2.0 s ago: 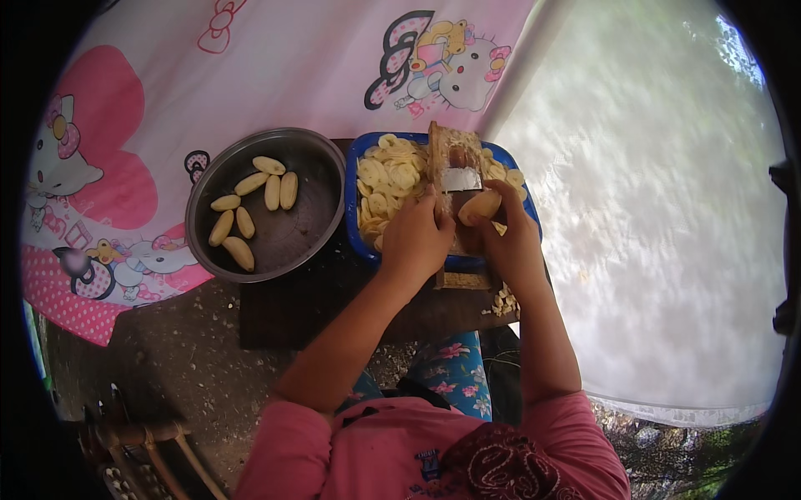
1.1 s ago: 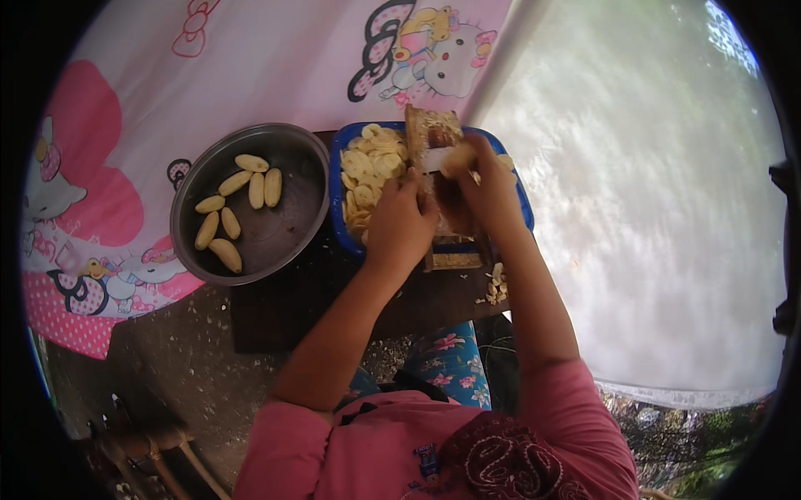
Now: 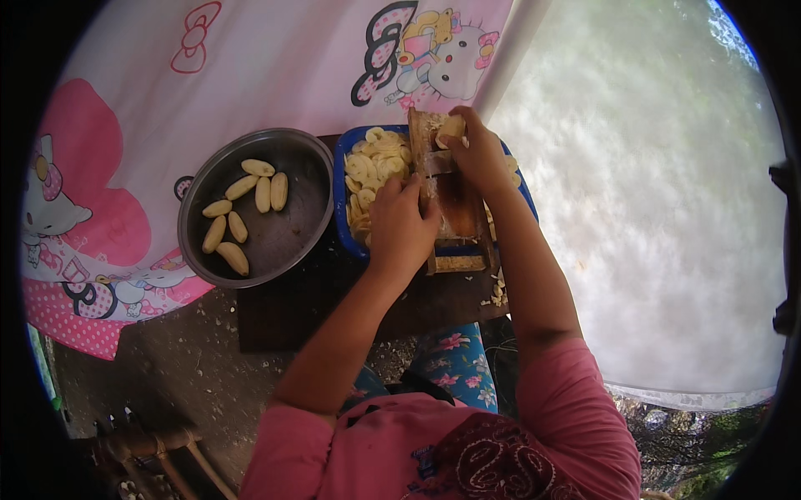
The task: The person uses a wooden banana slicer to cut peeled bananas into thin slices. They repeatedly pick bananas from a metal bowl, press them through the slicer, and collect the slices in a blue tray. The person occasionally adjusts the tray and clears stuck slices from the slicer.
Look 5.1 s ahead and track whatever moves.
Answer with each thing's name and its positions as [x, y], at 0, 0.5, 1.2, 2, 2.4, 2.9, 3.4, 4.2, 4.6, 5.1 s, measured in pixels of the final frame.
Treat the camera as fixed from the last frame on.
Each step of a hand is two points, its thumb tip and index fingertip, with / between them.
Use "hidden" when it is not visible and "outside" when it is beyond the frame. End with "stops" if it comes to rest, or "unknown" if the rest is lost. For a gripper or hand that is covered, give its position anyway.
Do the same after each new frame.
peeled banana: [451, 130] [455, 132] [471, 202] [462, 152] [454, 143] [451, 138] [453, 138] [470, 206] [462, 175] [460, 179]
right hand: [445, 140]/[454, 116] [448, 138]/[456, 114] [475, 210]/[473, 179] [457, 159]/[465, 134] [455, 157]/[460, 132] [451, 151]/[456, 125] [453, 151]/[457, 127] [471, 206]/[471, 179] [463, 183]/[465, 157] [462, 185]/[465, 159]

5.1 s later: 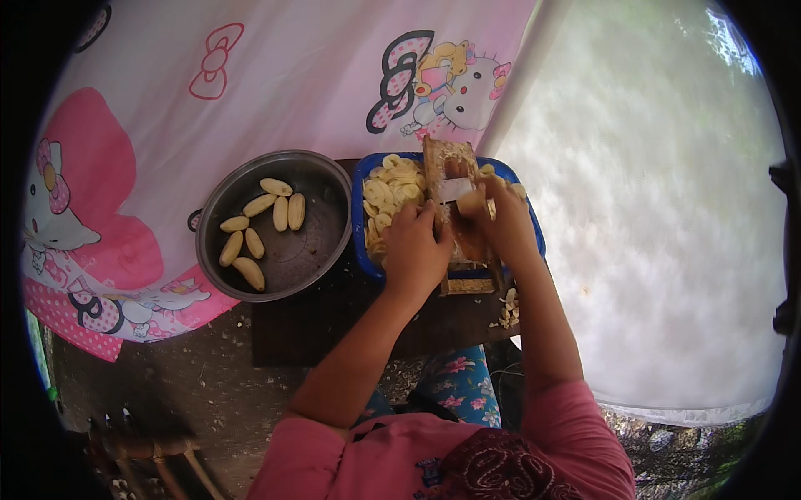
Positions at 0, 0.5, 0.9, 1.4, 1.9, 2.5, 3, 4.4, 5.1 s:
peeled banana: [471, 204] [471, 208] [463, 174] [467, 175] [468, 174] [474, 203] [472, 193] [467, 172] [469, 199]
right hand: [472, 210]/[475, 185] [472, 214]/[473, 189] [465, 187]/[467, 163] [469, 189]/[470, 165] [470, 187]/[471, 164] [474, 213]/[476, 189] [473, 206]/[475, 183] [465, 185]/[468, 165] [469, 210]/[471, 187]

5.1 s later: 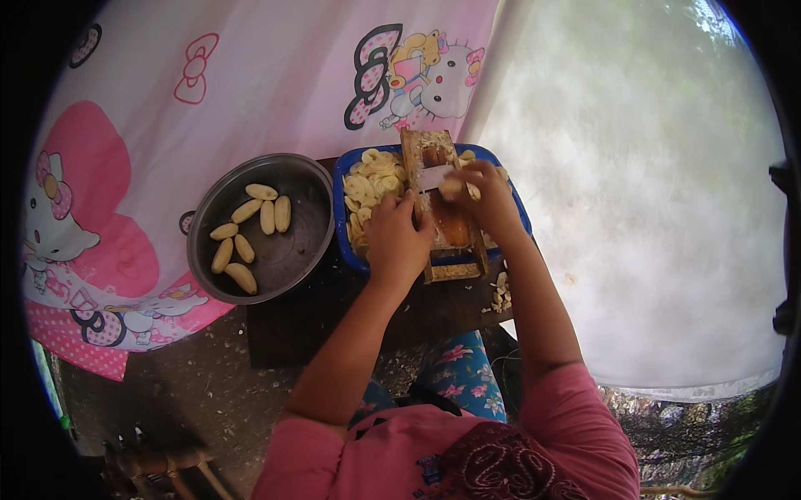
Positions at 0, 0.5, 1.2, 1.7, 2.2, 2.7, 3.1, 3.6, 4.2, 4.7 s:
wooden banana slicer: [442, 203] [441, 203] [441, 203] [432, 201] [379, 126] [368, 125] [367, 122] [477, 201] [498, 223] [499, 221]
peeled banana: [451, 187] [449, 182] [456, 218] [477, 128] hidden hidden hidden [522, 178] [506, 223] [505, 234]
left hand: [426, 216]/[410, 194] [425, 217]/[410, 194] [424, 219]/[410, 196] [408, 196]/[399, 180] [351, 120]/[360, 122] [337, 119]/[348, 119] [338, 121]/[348, 121] [455, 205]/[443, 184] [480, 227]/[470, 203] [481, 227]/[470, 204]
right hand: [451, 199]/[452, 175] [449, 194]/[448, 172] [454, 217]/[455, 197] [469, 130]/[467, 127] [421, 158]/[427, 161] [408, 175]/[413, 176] [359, 158]/[371, 158] [514, 172]/[515, 171] [505, 226]/[509, 210] [505, 234]/[509, 217]

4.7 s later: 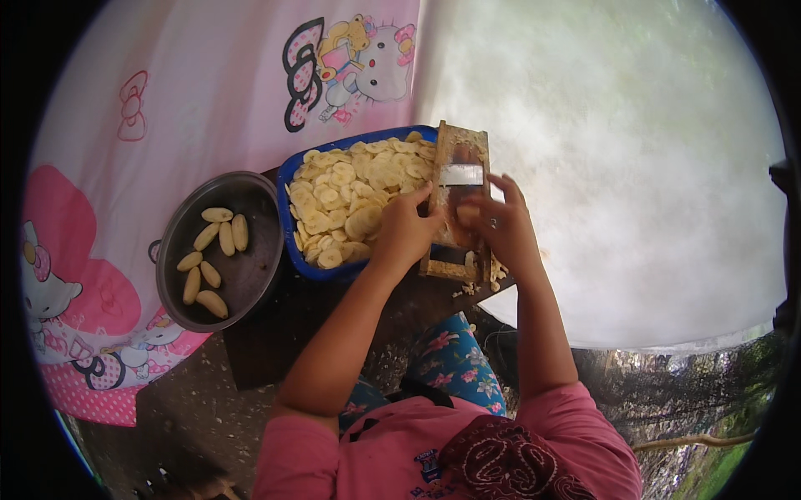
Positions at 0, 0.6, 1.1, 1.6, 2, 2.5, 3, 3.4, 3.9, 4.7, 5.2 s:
peeled banana: [467, 212] [465, 174] [465, 179] [466, 174] [468, 170] [465, 164] [465, 162] [465, 174] [466, 171] [468, 170] hidden
right hand: [467, 213]/[468, 194] [463, 180]/[467, 166] [463, 184]/[465, 168] [461, 180]/[465, 167] [463, 173]/[467, 159] [458, 164]/[463, 157] [462, 164]/[468, 158] [460, 174]/[465, 165] [463, 171]/[467, 163] [467, 170]/[470, 165] [500, 170]/[496, 163]

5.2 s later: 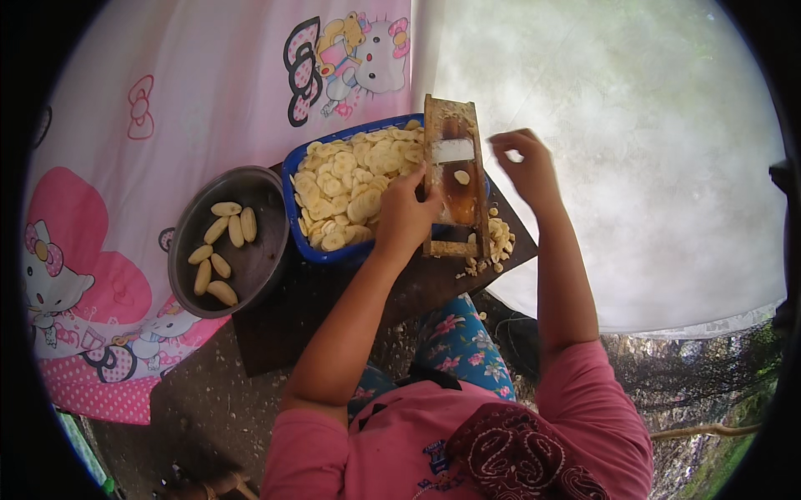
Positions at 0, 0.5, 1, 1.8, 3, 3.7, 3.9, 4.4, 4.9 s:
wooden banana slicer: [454, 177] [451, 176] [454, 171] [420, 101] [360, 135] [301, 127] [307, 131] [313, 133] [316, 129]
left hand: [435, 190]/[422, 168] [434, 187]/[419, 167] [436, 188]/[424, 159] [405, 126]/[396, 89] [332, 141]/[326, 127] [265, 138]/[267, 125] [272, 141]/[275, 128] [279, 142]/[282, 128] [284, 137]/[285, 126]
right hand: [498, 152]/[495, 145] [496, 182]/[496, 175] [463, 184]/[468, 175] [428, 162]/[423, 141] [447, 131]/[451, 122] [451, 147]/[438, 141] [446, 163]/[434, 154] [425, 169]/[406, 159] [398, 195]/[386, 191]

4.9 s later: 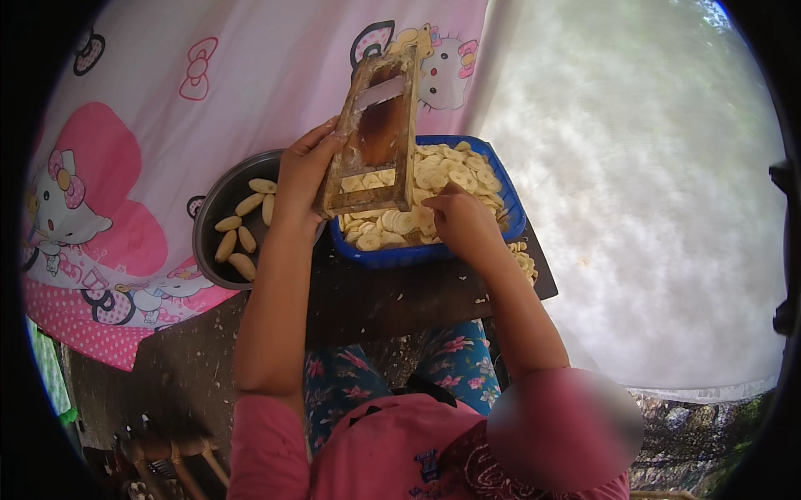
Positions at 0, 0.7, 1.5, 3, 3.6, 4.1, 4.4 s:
wooden banana slicer: [376, 131] [478, 191] [472, 193] [485, 200] stops
peeled banana: [283, 207] [283, 207] [291, 199] [505, 158] [506, 206] [507, 175] [502, 145]
left hand: [344, 132]/[345, 121] [462, 190]/[450, 175] [289, 190]/[287, 193] [467, 211]/[459, 188] [471, 214]/[462, 192] stops
right hand: [438, 212]/[426, 206] [520, 204]/[517, 192] [504, 184]/[499, 171] [501, 171]/[517, 143] [502, 214]/[519, 179] [506, 185]/[518, 155] [499, 160]/[512, 134]

